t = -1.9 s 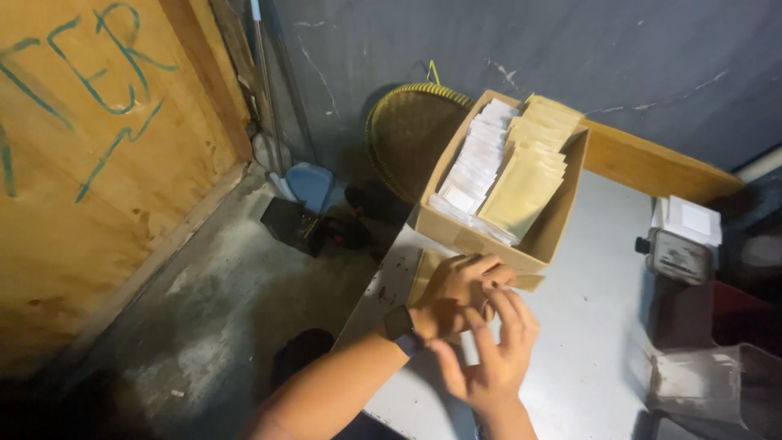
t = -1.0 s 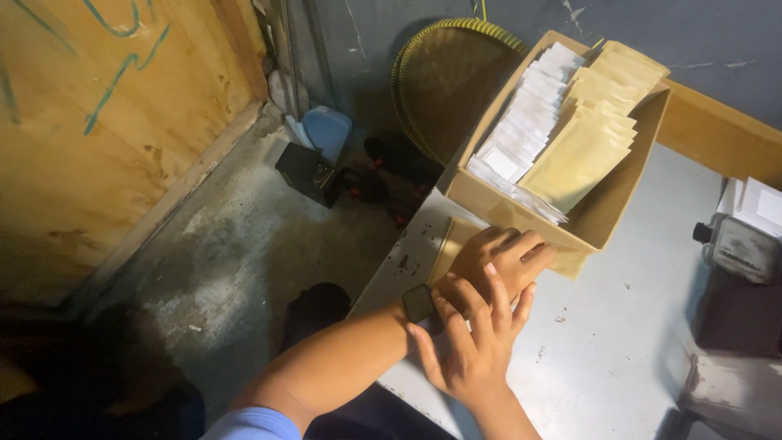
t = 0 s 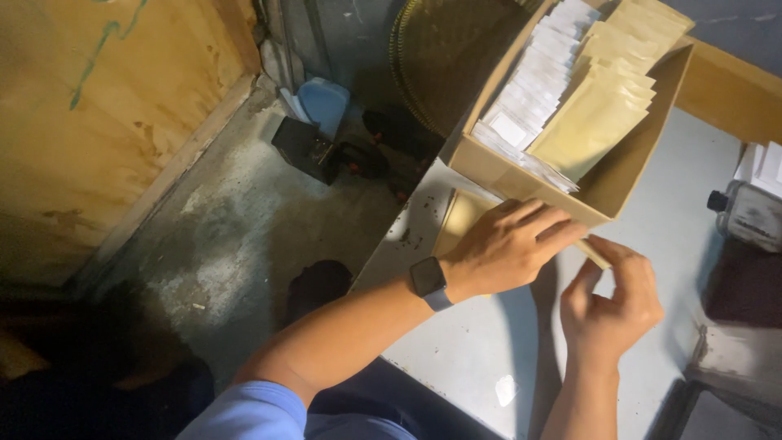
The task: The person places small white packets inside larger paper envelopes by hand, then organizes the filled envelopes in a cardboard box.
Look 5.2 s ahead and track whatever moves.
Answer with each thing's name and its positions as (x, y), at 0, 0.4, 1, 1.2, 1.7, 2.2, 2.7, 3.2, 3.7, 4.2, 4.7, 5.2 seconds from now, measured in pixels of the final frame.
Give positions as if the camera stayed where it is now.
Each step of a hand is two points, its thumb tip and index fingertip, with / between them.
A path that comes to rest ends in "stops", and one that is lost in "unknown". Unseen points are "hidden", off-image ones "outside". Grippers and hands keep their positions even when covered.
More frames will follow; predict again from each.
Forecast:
brown paper envelope: (556, 230) (554, 222) (533, 208) (538, 211) (544, 215) (543, 211) (528, 205) (530, 200) (559, 209) (526, 228) stops
left hand: (544, 228)/(580, 227) (560, 226)/(575, 228) (578, 239)/(562, 236) (580, 239)/(567, 232) (577, 242)/(569, 245) (580, 241)/(570, 241) (570, 238)/(561, 243) (561, 234)/(552, 241) (578, 261)/(569, 257) (533, 188)/(555, 154) (540, 202)/(560, 144) (538, 200)/(568, 148)
right hand: (605, 265)/(589, 239) (591, 254)/(591, 240) (588, 255)/(569, 232) (584, 255)/(574, 230) (584, 254)/(573, 242) (573, 251)/(572, 239) (564, 252)/(559, 237) (580, 252)/(578, 261) (587, 263)/(576, 260) (561, 293)/(545, 297) (529, 279)/(528, 290) (506, 282)/(518, 288)

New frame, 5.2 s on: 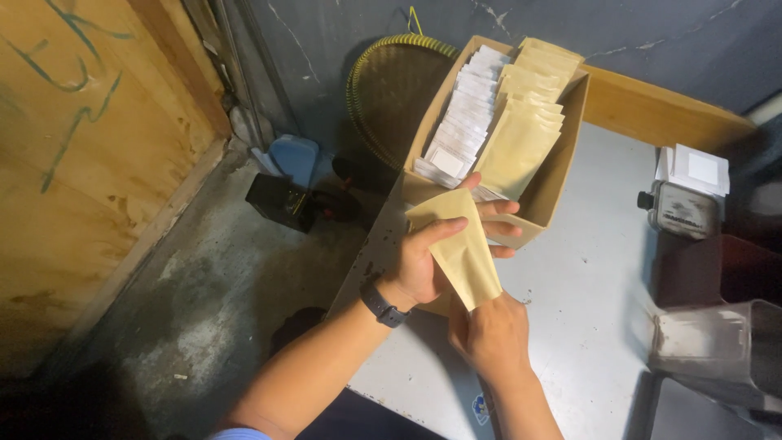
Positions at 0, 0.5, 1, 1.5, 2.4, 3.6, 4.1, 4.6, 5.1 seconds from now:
brown paper envelope: (462, 247) (454, 246) (455, 249) (457, 246) (432, 154) (424, 73) (411, 70) stops
left hand: (462, 221)/(485, 173) (453, 205)/(486, 173) (453, 206)/(486, 174) (462, 215)/(498, 185) (402, 95)/(453, 89) (377, 11)/outside (366, 8)/outside stops
right hand: (464, 301)/(475, 305) (465, 311)/(463, 301) (449, 303)/(454, 274) (448, 299)/(453, 274) (452, 292)/(455, 304) unknown

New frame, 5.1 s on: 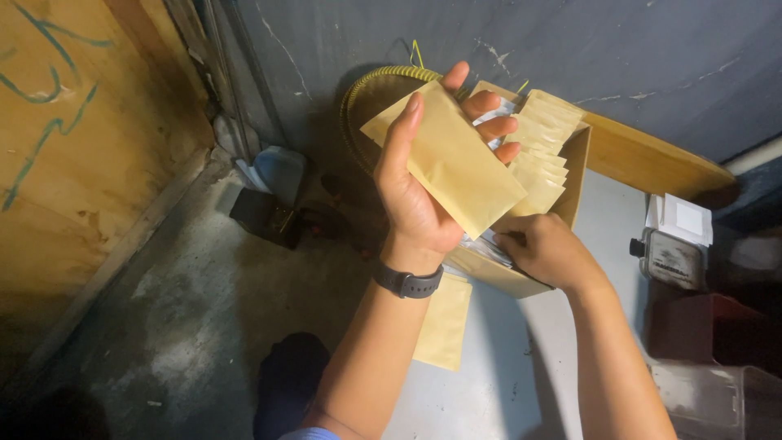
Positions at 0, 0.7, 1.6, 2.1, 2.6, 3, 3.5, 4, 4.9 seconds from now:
brown paper envelope: (450, 158) (496, 175) (552, 202) (555, 201) (551, 198) (547, 198) (542, 195) (619, 185) (509, 187)
small white packet: (492, 248) (576, 243) (642, 244) (646, 233) (648, 223) (647, 221) (646, 219) (723, 225) (547, 240)
left hand: (415, 100)/(463, 75) (464, 126)/(496, 111) (540, 177)/(546, 138) (552, 192)/(554, 132) (544, 192)/(548, 134) (542, 193)/(544, 137) (539, 193)/(538, 137) (569, 155)/(584, 164) (516, 165)/(522, 186)
right hand: (505, 240)/(489, 241) (614, 237)/(615, 216) (638, 249)/(659, 228) (650, 226)/(657, 219) (612, 241)/(647, 203) (607, 231)/(641, 206) (614, 230)/(639, 202) (658, 219)/(699, 212) (588, 242)/(551, 234)

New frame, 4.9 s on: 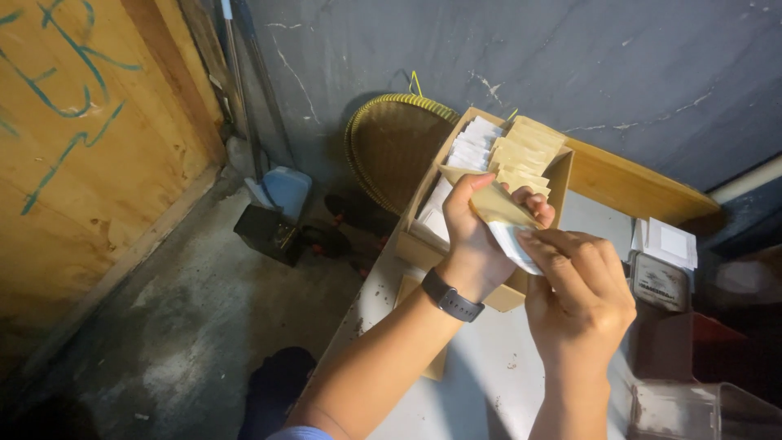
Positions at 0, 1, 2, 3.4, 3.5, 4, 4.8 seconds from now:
brown paper envelope: (489, 199) (478, 187) (572, 191) (552, 195) (550, 193) (565, 193) (559, 203)
small white packet: (518, 244) (525, 247) (623, 240) (614, 239) (614, 237) (601, 236) (594, 222)
left hand: (495, 178)/(501, 199) (486, 173)/(501, 191) (562, 177)/(596, 237) (566, 242)/(562, 238) (568, 241)/(561, 239) (569, 234)/(556, 237) (566, 233)/(552, 240)
right hand: (556, 248)/(521, 238) (553, 246)/(533, 247) (604, 227)/(630, 262) (597, 235)/(635, 281) (597, 234)/(632, 280) (597, 240)/(602, 253) (610, 232)/(615, 228)

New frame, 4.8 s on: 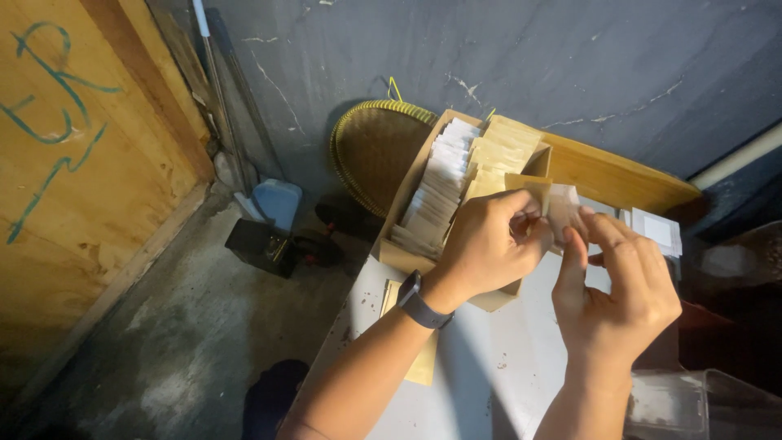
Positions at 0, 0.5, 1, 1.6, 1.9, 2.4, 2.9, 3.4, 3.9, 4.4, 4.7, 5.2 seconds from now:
brown paper envelope: (530, 196) (525, 190) (528, 194) (543, 205) (554, 219) (549, 240) (566, 192) (561, 194) (561, 197) (557, 207) (569, 207) (562, 185)
left hand: (539, 225)/(526, 233) (542, 225)/(525, 230) (545, 225)/(536, 234) (561, 241)/(552, 246) (563, 225)/(541, 218) (524, 251)/(517, 237) (534, 235)/(499, 220) (529, 251)/(528, 215) (534, 241)/(532, 218) (536, 215)/(503, 222) (540, 237)/(519, 232) (534, 237)/(532, 218)
right hand: (579, 221)/(584, 217) (567, 224)/(574, 221) (568, 232)/(562, 219) (563, 268)/(553, 256) (578, 237)/(576, 254) (567, 254)/(580, 251) (549, 246)/(578, 214) (547, 247)/(560, 229) (543, 239)/(541, 232) (551, 235)/(549, 232) (579, 225)/(579, 236) (550, 231)/(544, 244)

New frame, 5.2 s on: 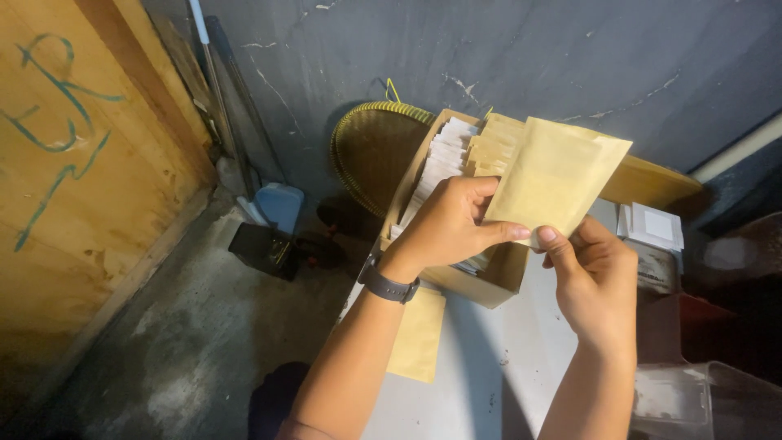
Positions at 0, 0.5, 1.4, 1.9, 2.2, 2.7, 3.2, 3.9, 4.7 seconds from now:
brown paper envelope: (555, 182) (550, 185) (556, 189) (560, 191) (558, 192) (557, 203) (547, 178) (544, 169) (527, 212)
left hand: (528, 234)/(527, 216) (517, 236)/(515, 219) (511, 236)/(511, 209) (506, 220)/(496, 225) (507, 213)/(495, 221) (523, 249)/(526, 225) (524, 221)/(524, 195) (523, 218)/(517, 194) (488, 180)/(484, 170)
right hand: (545, 228)/(540, 241) (534, 234)/(528, 232) (532, 229)/(555, 213) (550, 220)/(552, 224) (555, 217)/(557, 218) (572, 216)/(576, 218) (530, 236)/(544, 218) (554, 229)/(551, 230) (528, 234)/(539, 231)

